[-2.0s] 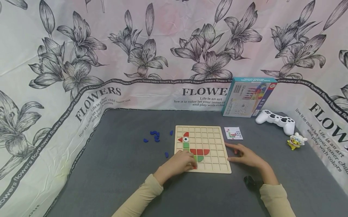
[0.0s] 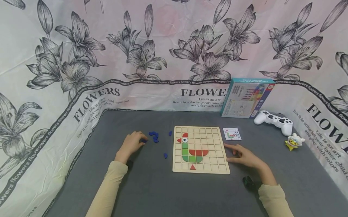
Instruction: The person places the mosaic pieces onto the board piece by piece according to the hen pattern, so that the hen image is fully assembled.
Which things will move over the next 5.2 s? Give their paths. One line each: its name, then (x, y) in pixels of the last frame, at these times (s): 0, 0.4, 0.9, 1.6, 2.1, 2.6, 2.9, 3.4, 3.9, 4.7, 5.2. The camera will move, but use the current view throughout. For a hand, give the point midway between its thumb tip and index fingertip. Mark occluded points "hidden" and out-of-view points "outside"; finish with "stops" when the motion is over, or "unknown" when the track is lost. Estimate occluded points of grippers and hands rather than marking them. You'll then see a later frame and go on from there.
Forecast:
blue petal-shaped mosaic piece: (144, 141) (147, 143) (157, 142) (179, 144) (191, 143) (201, 143) (204, 145) (206, 147) stops
left hand: (150, 142) (151, 143) (162, 142) (183, 144) (196, 144) (205, 144) (208, 145) (210, 145) (203, 144) (168, 135) (154, 133)

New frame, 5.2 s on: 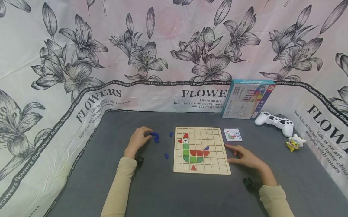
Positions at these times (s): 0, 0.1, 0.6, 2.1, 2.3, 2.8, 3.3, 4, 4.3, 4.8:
blue petal-shaped mosaic piece: (152, 134) (152, 134) (151, 135) (179, 137) (184, 138) (196, 140) (205, 141) (212, 142) stops
left hand: (156, 134) (155, 134) (155, 137) (181, 138) (186, 139) (197, 140) (207, 141) (213, 141) (214, 142) (210, 141)

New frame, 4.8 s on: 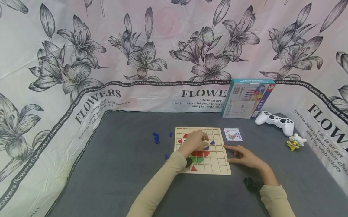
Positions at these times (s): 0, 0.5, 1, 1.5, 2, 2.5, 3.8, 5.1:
blue petal-shaped mosaic piece: (154, 134) (154, 134) (154, 134) (154, 134) (154, 134) (155, 133) (177, 136) (212, 146)
left hand: (210, 141) (194, 138) (173, 136) (160, 135) (160, 134) (159, 133) (182, 135) (214, 145)

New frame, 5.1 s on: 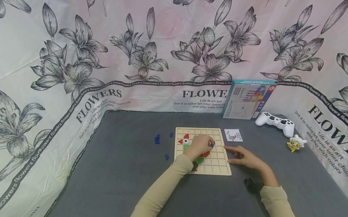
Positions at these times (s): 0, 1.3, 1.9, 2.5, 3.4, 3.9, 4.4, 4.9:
blue petal-shaped mosaic piece: (158, 136) (158, 136) hidden hidden (159, 136) (161, 137) (162, 135) (170, 136)
left hand: (215, 145) (207, 144) (182, 139) (164, 135) (161, 135) (163, 136) (164, 135) (173, 136)

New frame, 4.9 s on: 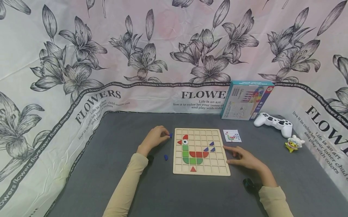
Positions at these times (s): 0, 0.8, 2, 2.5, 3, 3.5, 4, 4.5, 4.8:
blue petal-shaped mosaic piece: (170, 136) (190, 142) (213, 153) (214, 156) stops
left hand: (172, 136) (191, 142) (213, 154) (215, 155) (213, 153) (198, 147) (178, 142) (165, 140) (160, 140)

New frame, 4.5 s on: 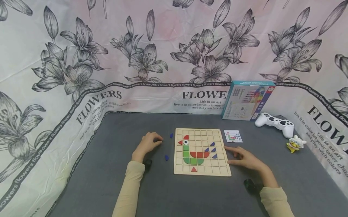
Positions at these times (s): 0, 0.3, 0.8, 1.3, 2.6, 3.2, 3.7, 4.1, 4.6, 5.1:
blue petal-shaped mosaic piece: (157, 141) (157, 141) (154, 141) (157, 141) (188, 147) (207, 147) (215, 143) (219, 143) stops
left hand: (166, 141) (161, 140) (157, 140) (160, 140) (192, 148) (211, 148) (219, 144) stops

